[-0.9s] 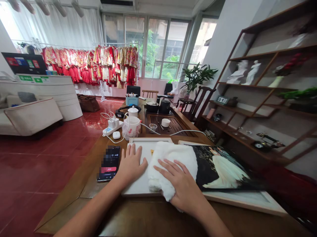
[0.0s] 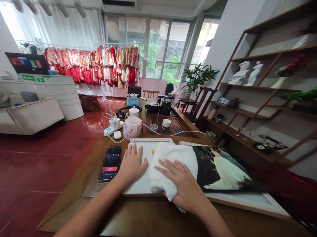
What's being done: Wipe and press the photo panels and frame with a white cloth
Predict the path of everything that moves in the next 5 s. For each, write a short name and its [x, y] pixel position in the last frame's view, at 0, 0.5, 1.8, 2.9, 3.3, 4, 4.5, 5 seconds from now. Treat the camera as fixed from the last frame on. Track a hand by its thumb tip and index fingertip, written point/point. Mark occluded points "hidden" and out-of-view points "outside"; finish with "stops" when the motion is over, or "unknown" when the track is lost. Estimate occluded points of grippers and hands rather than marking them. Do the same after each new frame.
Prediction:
white cloth: [174, 165] [172, 160] [169, 153] [173, 161] [173, 161] [175, 166] [171, 156] [173, 162]
right hand: [169, 190]/[155, 168] [167, 184]/[154, 164] [163, 176]/[153, 159] [164, 185]/[155, 164] [163, 184]/[155, 164] [168, 193]/[156, 170] [163, 180]/[154, 160] [165, 185]/[155, 165]

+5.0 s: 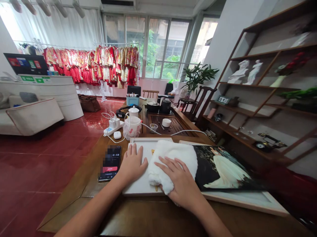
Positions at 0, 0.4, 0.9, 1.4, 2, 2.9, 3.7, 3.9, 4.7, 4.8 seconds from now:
white cloth: [173, 162] [171, 156] [174, 163] [174, 163] [169, 153] [170, 154] [171, 155] [176, 164] [173, 160] [175, 164]
right hand: [166, 185]/[155, 164] [167, 181]/[154, 160] [167, 188]/[154, 166] [170, 188]/[155, 166] [164, 175]/[153, 157] [164, 177]/[153, 158] [165, 178]/[154, 159] [168, 189]/[157, 167] [162, 183]/[155, 163] [165, 187]/[156, 166]

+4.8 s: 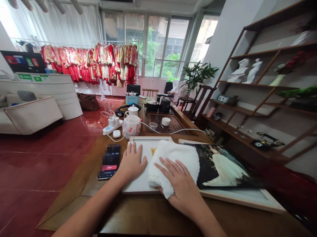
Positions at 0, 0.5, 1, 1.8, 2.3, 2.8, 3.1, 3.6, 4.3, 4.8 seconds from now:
white cloth: [174, 163] [169, 152] [176, 168] [174, 163] [169, 154] [175, 165] [172, 161] [171, 156] [168, 150] [176, 165]
right hand: [164, 186]/[155, 165] [157, 172]/[152, 156] [166, 193]/[156, 170] [163, 188]/[155, 166] [158, 174]/[153, 157] [164, 190]/[155, 168] [163, 183]/[154, 163] [164, 180]/[154, 160] [158, 171]/[152, 155] [166, 189]/[156, 167]

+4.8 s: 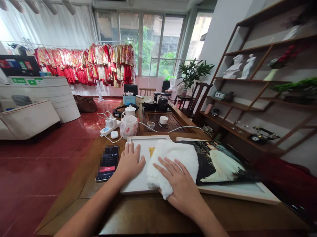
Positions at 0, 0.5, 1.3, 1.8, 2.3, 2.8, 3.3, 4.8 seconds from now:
white cloth: [173, 163] [166, 149] [166, 149] [174, 163] [165, 148] [173, 161] [165, 148] [169, 157]
right hand: [164, 187]/[154, 165] [156, 168]/[150, 152] [155, 168]/[150, 152] [164, 187]/[153, 165] [155, 166]/[149, 150] [162, 185]/[152, 164] [156, 167]/[150, 151] [160, 178]/[152, 159]

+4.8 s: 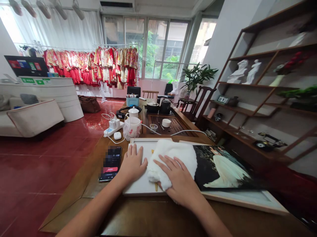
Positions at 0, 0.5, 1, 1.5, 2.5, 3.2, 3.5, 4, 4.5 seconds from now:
white cloth: [172, 160] [170, 154] [171, 160] [170, 154] [176, 166] [174, 163] stops
left hand: [145, 159]/[142, 148] [145, 159]/[142, 148] [145, 159]/[142, 148] [145, 159]/[142, 148] [137, 150]/[133, 143] [136, 148]/[135, 142] [138, 147]/[137, 141] [149, 145]/[146, 145] [152, 140]/[146, 146]
right hand: [162, 181]/[154, 162] [161, 175]/[153, 157] [164, 181]/[154, 161] [160, 175]/[153, 157] [175, 195]/[157, 168] [158, 195]/[157, 165] [157, 193]/[155, 165] [157, 193]/[155, 165] [161, 193]/[157, 166]

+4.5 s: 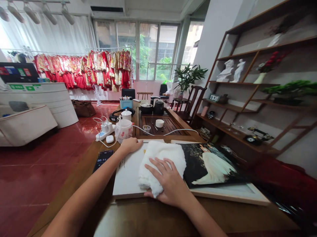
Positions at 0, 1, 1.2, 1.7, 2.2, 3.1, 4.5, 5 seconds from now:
white cloth: [162, 163] [169, 143] [164, 151] [153, 168] stops
white couple photo panel with yellow stand: [139, 168] [123, 155] [130, 154] [145, 149] [165, 106] [215, 162] [209, 161] [210, 162]
right hand: [149, 193]/[146, 167] [161, 159]/[154, 148] [145, 181]/[141, 163] [152, 156]/[158, 144] [176, 130]/[174, 115] [222, 175]/[204, 164] [212, 184]/[197, 165] [211, 189]/[196, 168]

